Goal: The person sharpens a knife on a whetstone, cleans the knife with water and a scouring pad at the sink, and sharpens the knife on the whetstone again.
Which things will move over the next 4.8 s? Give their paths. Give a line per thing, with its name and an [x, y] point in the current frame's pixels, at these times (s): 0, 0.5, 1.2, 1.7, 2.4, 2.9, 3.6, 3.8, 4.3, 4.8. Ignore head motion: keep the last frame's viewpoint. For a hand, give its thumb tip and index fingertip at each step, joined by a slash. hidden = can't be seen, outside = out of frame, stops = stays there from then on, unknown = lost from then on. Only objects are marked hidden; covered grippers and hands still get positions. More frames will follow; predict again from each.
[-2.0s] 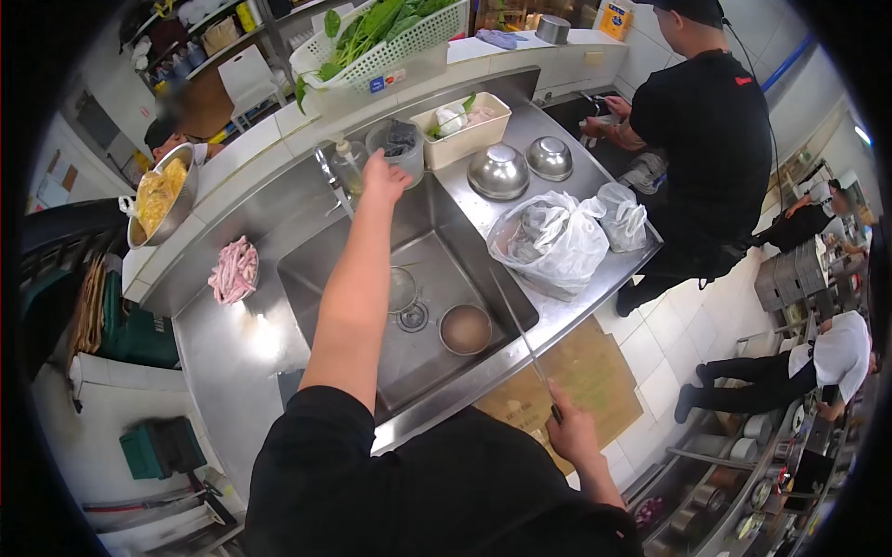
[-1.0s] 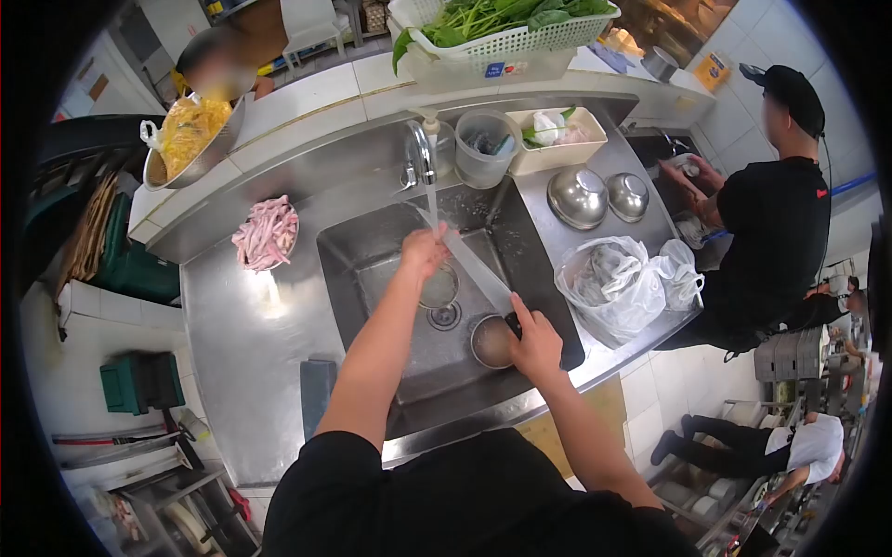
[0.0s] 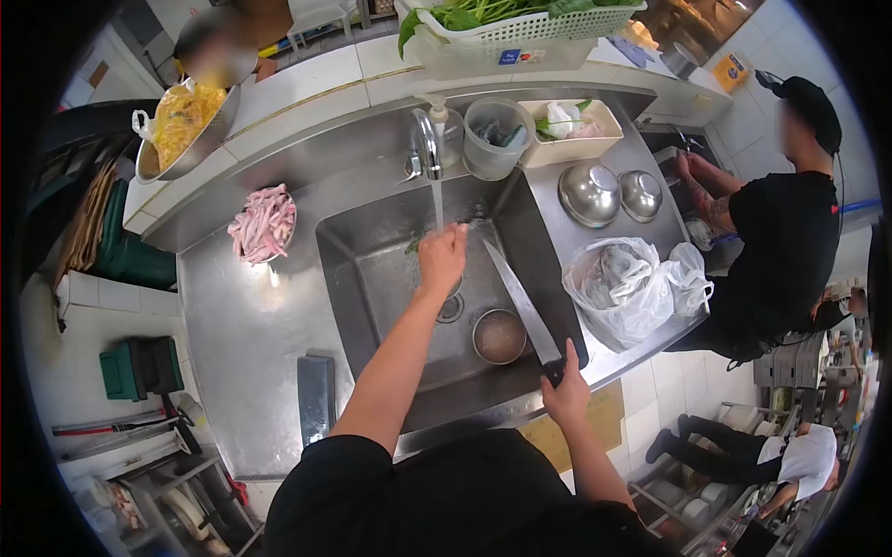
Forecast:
black-handled kitchen knife: [531, 320] [509, 323] [466, 345] [366, 468] [348, 447] [332, 429] [352, 458] [342, 413] [356, 430] [356, 439]
left hand: [456, 223]/[454, 234] [421, 188]/[427, 188] [320, 307]/[307, 290] [338, 464]/[308, 442] [359, 471]/[327, 427] [330, 445]/[297, 399] unknown
right hand: [544, 377]/[571, 335] [526, 382]/[554, 340] [490, 373]/[484, 363] [403, 486]/[390, 466] [406, 486]/[378, 457] [375, 459]/[346, 427] [396, 489]/[366, 462] [387, 452]/[360, 421] [405, 468]/[376, 437] [412, 480]/[384, 452]

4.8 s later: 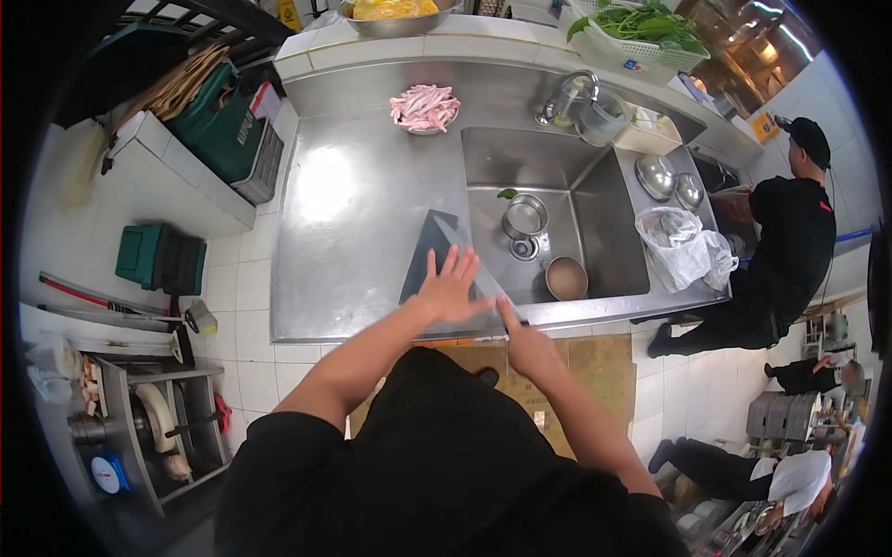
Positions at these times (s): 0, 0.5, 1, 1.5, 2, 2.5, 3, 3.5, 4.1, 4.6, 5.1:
black-handled kitchen knife: [482, 277] [481, 284] [461, 279] [445, 260] [450, 229] [446, 311] [451, 299] [454, 293] [466, 327] [481, 329] [488, 319]
left hand: [492, 301]/[473, 253] [492, 311]/[471, 260] [469, 293]/[444, 245] [451, 271]/[426, 225] [444, 226]/[422, 192] [442, 326]/[428, 272] [441, 316]/[423, 263] [446, 312]/[429, 257] unknown
right hand: [517, 338]/[506, 296] [517, 346]/[504, 303] [491, 332]/[478, 288] [474, 311]/[460, 265] [461, 239]/[460, 214] [473, 341]/[458, 305] [473, 334]/[458, 286] [480, 334]/[462, 287] [505, 370]/[489, 325] [517, 379]/[509, 333] [529, 379]/[516, 337]

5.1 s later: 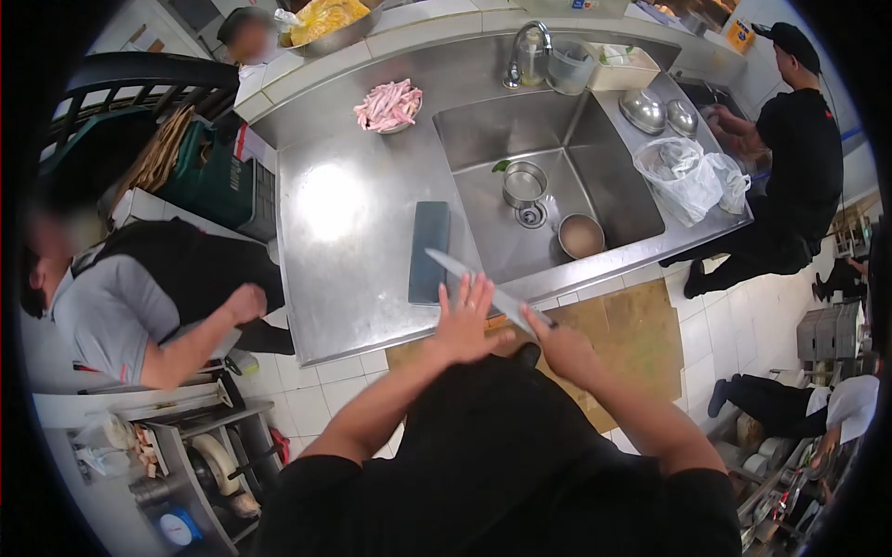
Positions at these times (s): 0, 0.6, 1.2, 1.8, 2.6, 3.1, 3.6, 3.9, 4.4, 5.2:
black-handled kitchen knife: [498, 297] [459, 242] [429, 210] [437, 229] [487, 262] [480, 251] [442, 239] [440, 284] [463, 272] [474, 243]
left hand: [511, 336]/[487, 283] [469, 254]/[436, 216] [448, 218]/[412, 189] [448, 241]/[412, 203] [505, 287]/[475, 239] [499, 267]/[465, 227] [456, 246]/[419, 212] [452, 306]/[417, 263] [476, 305]/[446, 251] [489, 258]/[457, 217]
right hand: [554, 349]/[530, 309] [496, 283]/[474, 244] [476, 253]/[449, 213] [480, 266]/[451, 226] [538, 312]/[516, 265] [524, 297]/[506, 254] [485, 276]/[459, 237] [493, 313]/[460, 280] [511, 308]/[486, 271] [516, 290]/[496, 248]

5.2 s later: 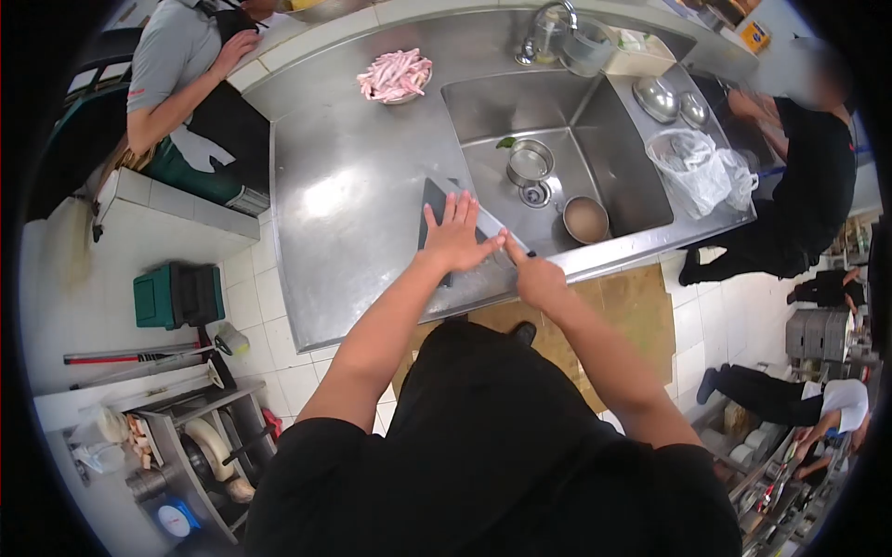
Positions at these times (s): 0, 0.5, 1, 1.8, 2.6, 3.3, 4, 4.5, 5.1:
black-handled kitchen knife: [488, 224] [431, 197] [486, 220] [462, 280] [523, 317] [514, 310] [496, 254] [479, 233] [459, 203]
right hand: [529, 274]/[510, 230] [479, 233]/[448, 196] [526, 270]/[507, 228] [510, 311]/[480, 273] [557, 357]/[534, 328] [541, 323]/[552, 347] [514, 262]/[528, 293] [494, 242]/[510, 275] [463, 208]/[483, 242]

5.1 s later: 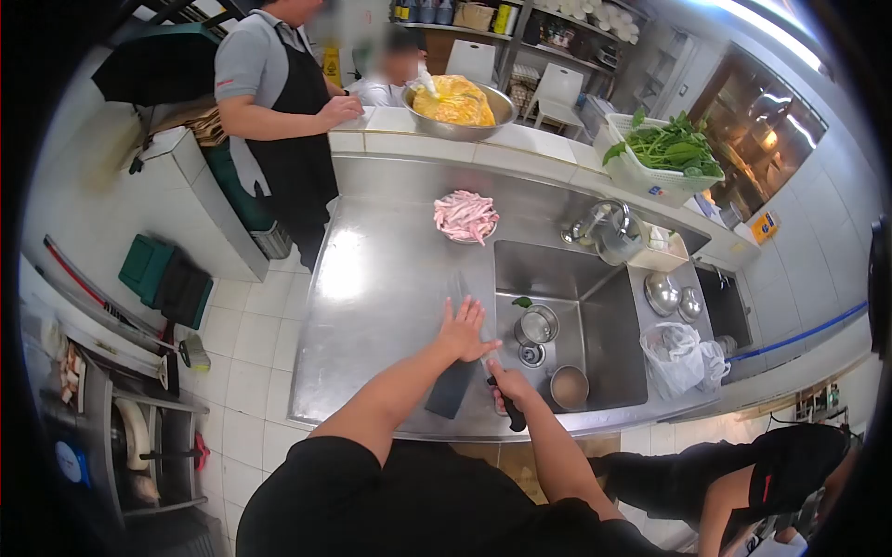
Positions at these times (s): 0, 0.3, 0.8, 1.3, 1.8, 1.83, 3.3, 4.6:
black-handled kitchen knife: [486, 355] [480, 409] [494, 425] [503, 431] [502, 428] [504, 420] [487, 399] [507, 393]
left hand: [499, 340]/[480, 304] [482, 436]/[476, 386] unknown
right hand: [489, 360]/[494, 391] [497, 429]/[496, 436] [512, 444]/[516, 459] [522, 454]/[531, 467] [519, 449]/[530, 469] [519, 438]/[529, 461] [496, 418]/[508, 440] [517, 408]/[516, 425]

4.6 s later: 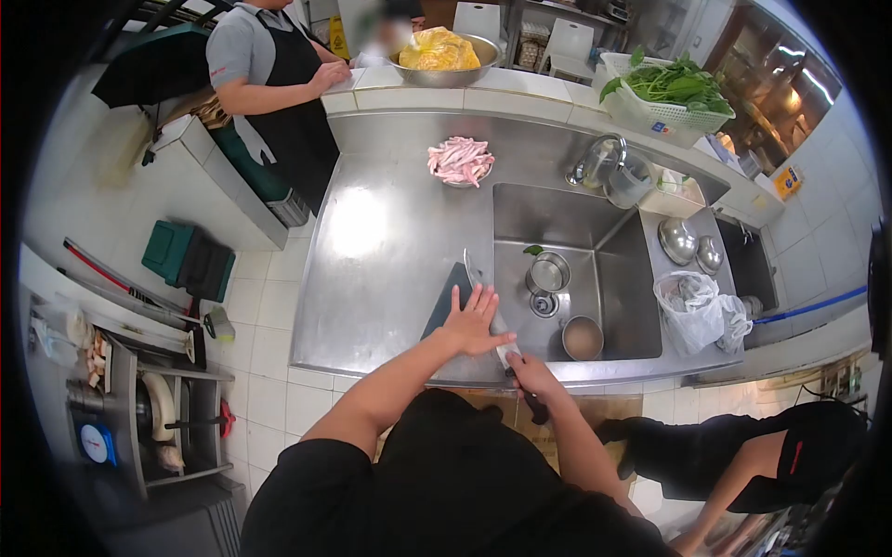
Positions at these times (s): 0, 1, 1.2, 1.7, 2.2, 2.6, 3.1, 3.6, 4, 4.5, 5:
black-handled kitchen knife: [499, 334] [462, 295] [467, 301] [494, 334] [501, 351] [511, 354] [505, 356] [485, 322] [480, 290] [483, 298] [489, 312]
right hand: [510, 350]/[509, 369] [477, 312]/[492, 325] [470, 312]/[482, 330] [504, 346]/[511, 373] [510, 367]/[521, 393] [519, 368]/[528, 397] [512, 373]/[522, 404] [490, 334]/[501, 369] [481, 306]/[493, 341] [486, 318]/[499, 340] [512, 355]/[509, 321]

